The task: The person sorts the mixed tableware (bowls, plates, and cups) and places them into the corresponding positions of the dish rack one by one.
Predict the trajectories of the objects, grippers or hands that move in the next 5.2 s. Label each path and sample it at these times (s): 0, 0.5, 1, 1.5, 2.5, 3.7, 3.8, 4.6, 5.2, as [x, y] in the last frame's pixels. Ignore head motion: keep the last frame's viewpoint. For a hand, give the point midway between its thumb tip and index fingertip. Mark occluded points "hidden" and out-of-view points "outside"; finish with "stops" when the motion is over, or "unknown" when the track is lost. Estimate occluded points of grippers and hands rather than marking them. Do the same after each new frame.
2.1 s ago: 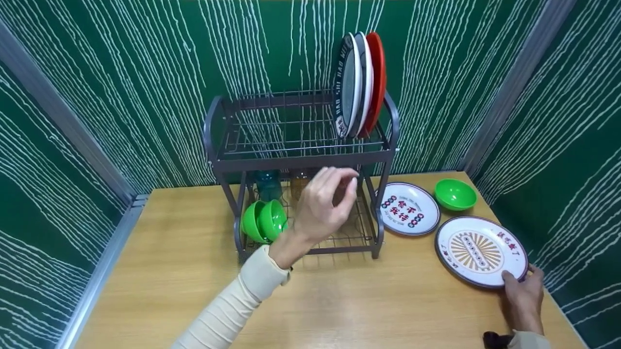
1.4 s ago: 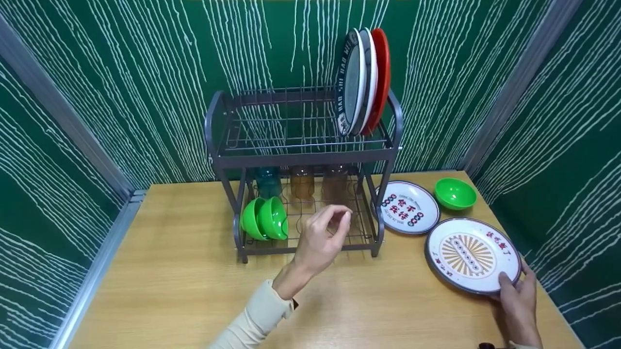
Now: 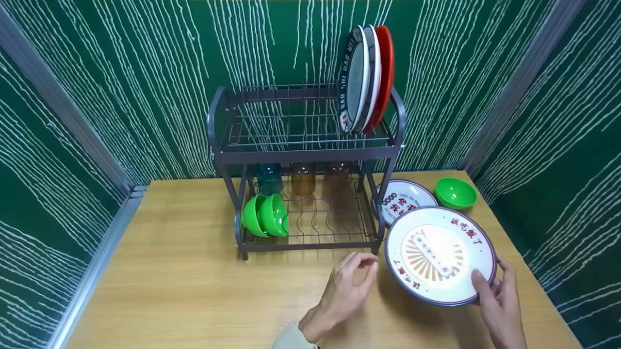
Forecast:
white plate with yellow sunburst pattern: [440, 256] [420, 259] [403, 263] [390, 261] [366, 251] [321, 189] [316, 178] [317, 149] [324, 121]
left hand: [389, 261] [413, 281] [411, 286] [400, 286] [378, 283] [335, 223] [330, 214] [330, 182] [338, 150]
right hand: [496, 257] [477, 256] [462, 255] [447, 247] [425, 251] [432, 244] [430, 242] [396, 227] [389, 226]

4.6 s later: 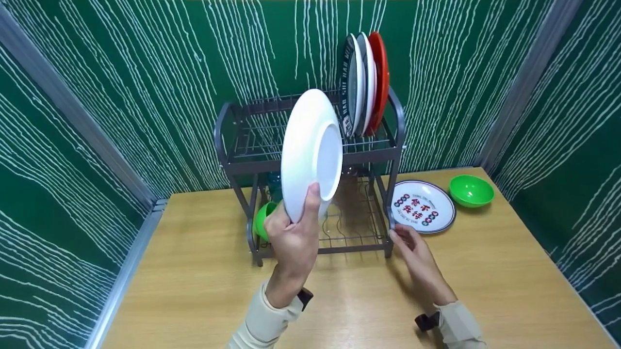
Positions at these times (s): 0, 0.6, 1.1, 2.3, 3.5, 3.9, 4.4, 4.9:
white plate with yellow sunburst pattern: [311, 155] [316, 128] [317, 113] [328, 86] [333, 80] [337, 79] [338, 82] [345, 82]
left hand: [326, 186] [332, 155] [335, 139] [346, 100] [359, 85] [361, 86] [360, 78] [365, 85]

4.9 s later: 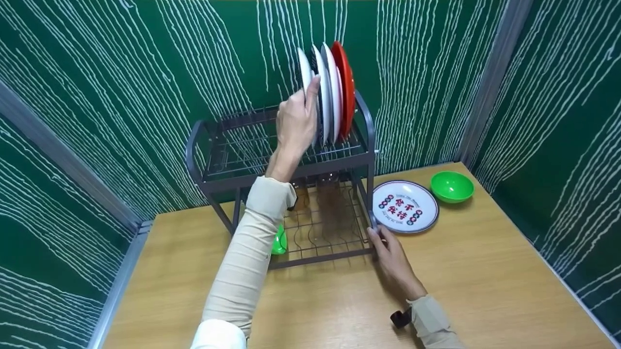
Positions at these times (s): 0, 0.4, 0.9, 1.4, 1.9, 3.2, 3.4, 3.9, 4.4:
left hand: [329, 93] [331, 97] [332, 99] [321, 100] [315, 119] [342, 209] [345, 221] [357, 251] [366, 267]
right hand: [383, 232] [383, 232] [383, 231] [388, 226] [410, 217] [438, 203] [441, 205] [440, 214] [443, 215]

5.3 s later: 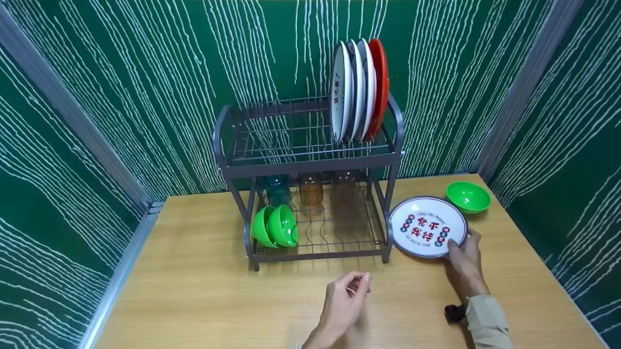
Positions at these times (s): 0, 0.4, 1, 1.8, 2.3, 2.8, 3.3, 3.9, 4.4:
white plate with red Chinese characters and blue rim: [427, 227] [436, 235] [455, 248] [434, 263] [417, 269] [410, 269] [403, 271] [398, 267] [393, 263]
left hand: [383, 275] [377, 275] [368, 268] [383, 249] [386, 248] [376, 247] [396, 268] [404, 290] [401, 288]
right hand: [474, 231] [487, 239] [509, 252] [491, 261] [474, 261] [467, 257] [460, 252] [455, 244] [451, 234]

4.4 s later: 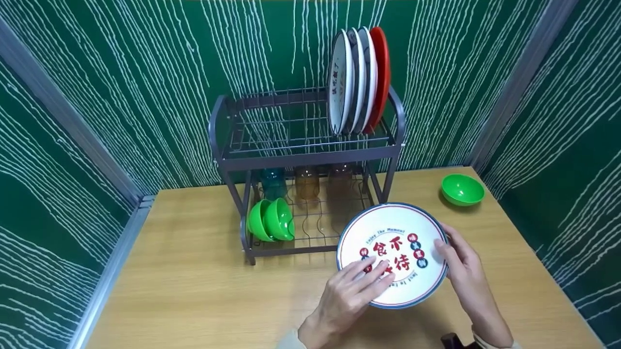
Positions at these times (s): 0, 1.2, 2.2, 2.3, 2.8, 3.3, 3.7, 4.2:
white plate with red Chinese characters and blue rim: [393, 256] [362, 238] [322, 211] [320, 209] [308, 189] [298, 163] [294, 145] [294, 126]
left hand: [401, 280] [372, 266] [336, 242] [334, 240] [322, 224] [313, 201] [307, 180] [307, 161]
right hand: [450, 226] [422, 218] [419, 196] [418, 194] [407, 192] [395, 197] stops

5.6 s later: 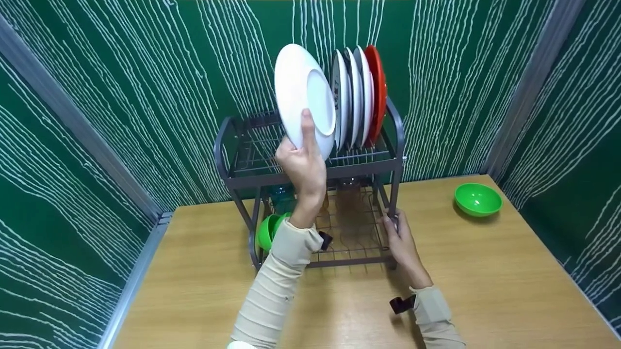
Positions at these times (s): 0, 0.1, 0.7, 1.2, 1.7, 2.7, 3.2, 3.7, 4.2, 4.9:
white plate with red Chinese characters and blue rim: [305, 102] [308, 100] [317, 94] [327, 96] [329, 96] [329, 99] stops
left hand: [324, 117] [328, 115] [346, 108] [350, 111] [350, 115] [337, 113] [330, 132] [333, 152] [343, 177] [351, 214]
right hand: [398, 212] [398, 212] [399, 213] [398, 213] [399, 213] [399, 213] [398, 212] [407, 210] [421, 208] [454, 203]

